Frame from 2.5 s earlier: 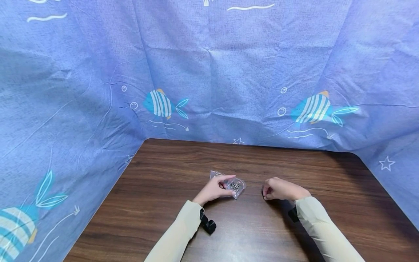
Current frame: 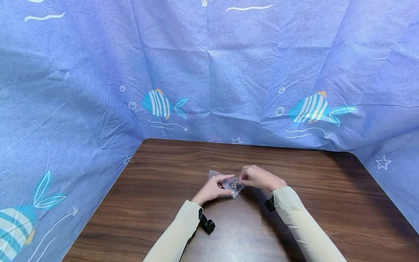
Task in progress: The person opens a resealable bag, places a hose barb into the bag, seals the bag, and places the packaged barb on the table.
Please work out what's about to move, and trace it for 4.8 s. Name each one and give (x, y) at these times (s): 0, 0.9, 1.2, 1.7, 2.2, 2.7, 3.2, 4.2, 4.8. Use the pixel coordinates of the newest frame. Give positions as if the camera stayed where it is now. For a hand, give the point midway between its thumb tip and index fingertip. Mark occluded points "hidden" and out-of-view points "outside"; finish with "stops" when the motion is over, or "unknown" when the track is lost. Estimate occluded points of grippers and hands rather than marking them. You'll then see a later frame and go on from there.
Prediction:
clear resealable plastic bag: (230, 186) (230, 185) (231, 185) (231, 186) (230, 188) (230, 188) (230, 185) (238, 180) (238, 181)
left hand: (234, 186) (234, 186) (234, 185) (231, 176) (233, 180) (232, 179) (229, 170) (227, 167) (227, 167)
right hand: (242, 184) (240, 185) (240, 185) (242, 193) (237, 202) (240, 200) (247, 184) (252, 166) (252, 167)

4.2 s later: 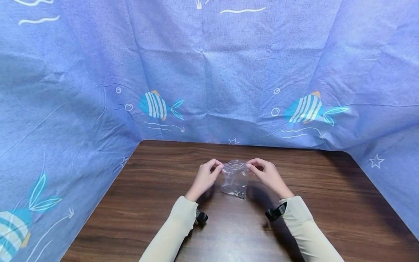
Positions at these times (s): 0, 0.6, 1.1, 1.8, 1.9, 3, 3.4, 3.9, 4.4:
left hand: (223, 167) (223, 167) (224, 167) (227, 168) (227, 168) (229, 168) (228, 168) (230, 168) (232, 168)
right hand: (247, 166) (247, 167) (247, 168) (245, 169) (245, 169) (242, 169) stops

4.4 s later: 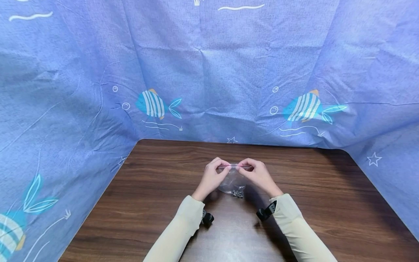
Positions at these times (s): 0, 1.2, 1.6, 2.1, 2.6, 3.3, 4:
left hand: (231, 167) (228, 168) (228, 167) (232, 171) (231, 169) (225, 162) (223, 161)
right hand: (238, 169) (242, 169) (246, 168) (253, 172) (253, 172) (247, 163) (248, 162)

